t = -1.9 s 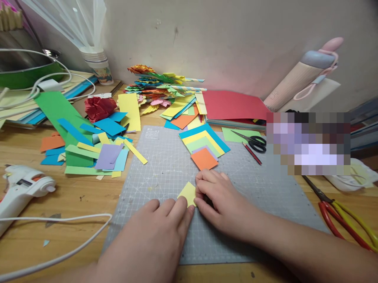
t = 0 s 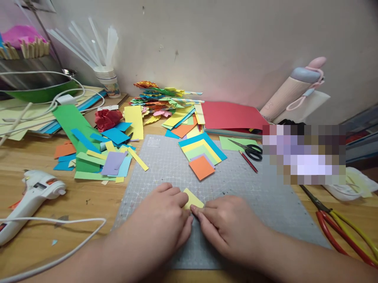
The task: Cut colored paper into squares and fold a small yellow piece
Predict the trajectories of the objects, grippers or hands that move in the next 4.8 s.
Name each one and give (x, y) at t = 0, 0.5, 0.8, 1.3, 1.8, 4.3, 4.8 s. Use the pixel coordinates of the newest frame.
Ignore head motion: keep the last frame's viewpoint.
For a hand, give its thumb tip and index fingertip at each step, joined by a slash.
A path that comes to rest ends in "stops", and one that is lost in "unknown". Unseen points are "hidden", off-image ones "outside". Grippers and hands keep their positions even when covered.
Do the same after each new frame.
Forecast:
small yellow folded paper: (193, 200) (189, 203) (189, 202) (187, 201) (187, 202) (175, 208) (177, 214)
left hand: (192, 214)/(185, 224) (190, 223)/(185, 227) (189, 220)/(182, 229) (186, 219)/(174, 230) (181, 209)/(184, 205) unknown
right hand: (200, 214)/(201, 225) (202, 212)/(210, 228) (198, 216)/(198, 222) (196, 202)/(213, 221) (196, 213)/(203, 217) (198, 213)/(182, 211) (198, 215)/(181, 210)

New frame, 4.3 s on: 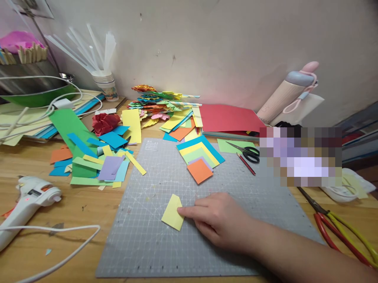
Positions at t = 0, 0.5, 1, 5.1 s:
small yellow folded paper: (174, 213) (176, 220) (175, 216) (186, 204)

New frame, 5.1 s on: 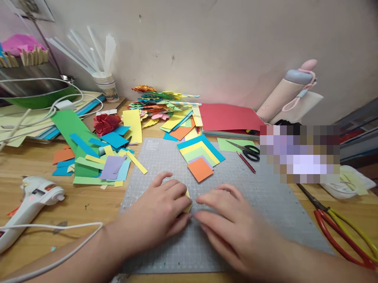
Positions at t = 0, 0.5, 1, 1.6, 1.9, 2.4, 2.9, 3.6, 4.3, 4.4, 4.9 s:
small yellow folded paper: (187, 201) (186, 194) (186, 192) (186, 189) (187, 193) (186, 193) (186, 193) (183, 202) (183, 204) (183, 204) (182, 207)
left hand: (188, 212)/(189, 210) (187, 208)/(183, 211) (186, 215)/(180, 211) (190, 201)/(183, 207) (194, 208)/(188, 209) (187, 213)/(181, 221) (185, 217)/(182, 221) (170, 225)/(169, 237) (180, 208)/(179, 220) (179, 208)/(178, 220) (185, 228)/(184, 207)

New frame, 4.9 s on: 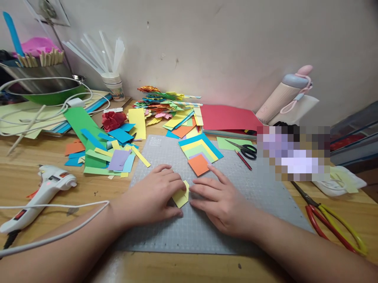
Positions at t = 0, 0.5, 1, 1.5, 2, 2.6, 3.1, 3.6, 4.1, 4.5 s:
small yellow folded paper: (181, 196) (183, 194) (186, 189) (186, 190) (182, 194) stops
left hand: (184, 214)/(183, 196) (183, 206)/(182, 202) (184, 197)/(179, 201) (181, 203)/(174, 213) (179, 201)/(174, 203) (178, 198)/(175, 200) (180, 194)/(176, 199) (179, 193)/(176, 198) (178, 197)/(173, 197) (181, 192)/(173, 195)
right hand: (202, 205)/(193, 208) (201, 208)/(186, 204) (201, 207)/(186, 204) (202, 211)/(183, 206) (202, 212)/(181, 209) (201, 213)/(182, 208) (202, 214)/(182, 208) (200, 214)/(181, 207) (199, 217)/(180, 206) (202, 215)/(184, 210)

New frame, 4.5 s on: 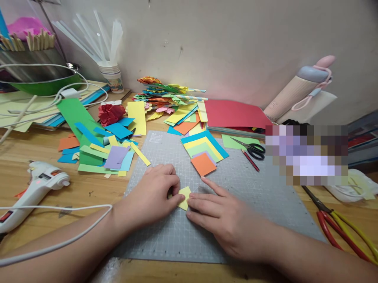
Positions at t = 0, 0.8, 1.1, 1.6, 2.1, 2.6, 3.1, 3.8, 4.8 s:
small yellow folded paper: (184, 197) (184, 197) (184, 196) (185, 197) (183, 200) (187, 209) (185, 206) (186, 208) (185, 204)
left hand: (183, 194)/(174, 197) (182, 196)/(176, 195) (182, 198)/(176, 194) (178, 194)/(176, 192) (184, 199)/(177, 194) (180, 210)/(176, 220) (166, 222)/(179, 221) (182, 200)/(177, 206) (179, 202)/(177, 202)
right hand: (206, 222)/(186, 215) (199, 219)/(180, 213) (199, 219)/(180, 211) (193, 216)/(173, 207) (198, 207)/(184, 200) (195, 208)/(194, 210) (196, 207)/(194, 208) (195, 205)/(193, 209) (190, 229)/(186, 224)

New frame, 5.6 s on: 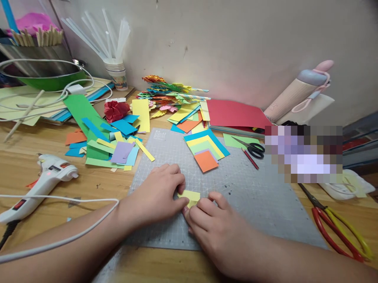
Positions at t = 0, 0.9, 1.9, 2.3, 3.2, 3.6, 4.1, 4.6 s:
small yellow folded paper: (190, 198) (188, 201) (189, 199) (190, 198) (190, 199) (194, 199) (197, 196) (208, 200)
left hand: (185, 198)/(180, 196) (181, 191)/(185, 200) (179, 210)/(184, 213) (184, 210)/(186, 210) (181, 205)/(188, 211) (189, 215)/(185, 213) (194, 196)/(190, 200) (196, 199)/(190, 210)
right hand: (195, 233)/(190, 227) (196, 203)/(197, 204) (197, 198)/(196, 201) (201, 203)/(197, 207) (205, 201)/(217, 215) (201, 204)/(201, 207) (201, 198)/(199, 202) (205, 201)/(205, 201)

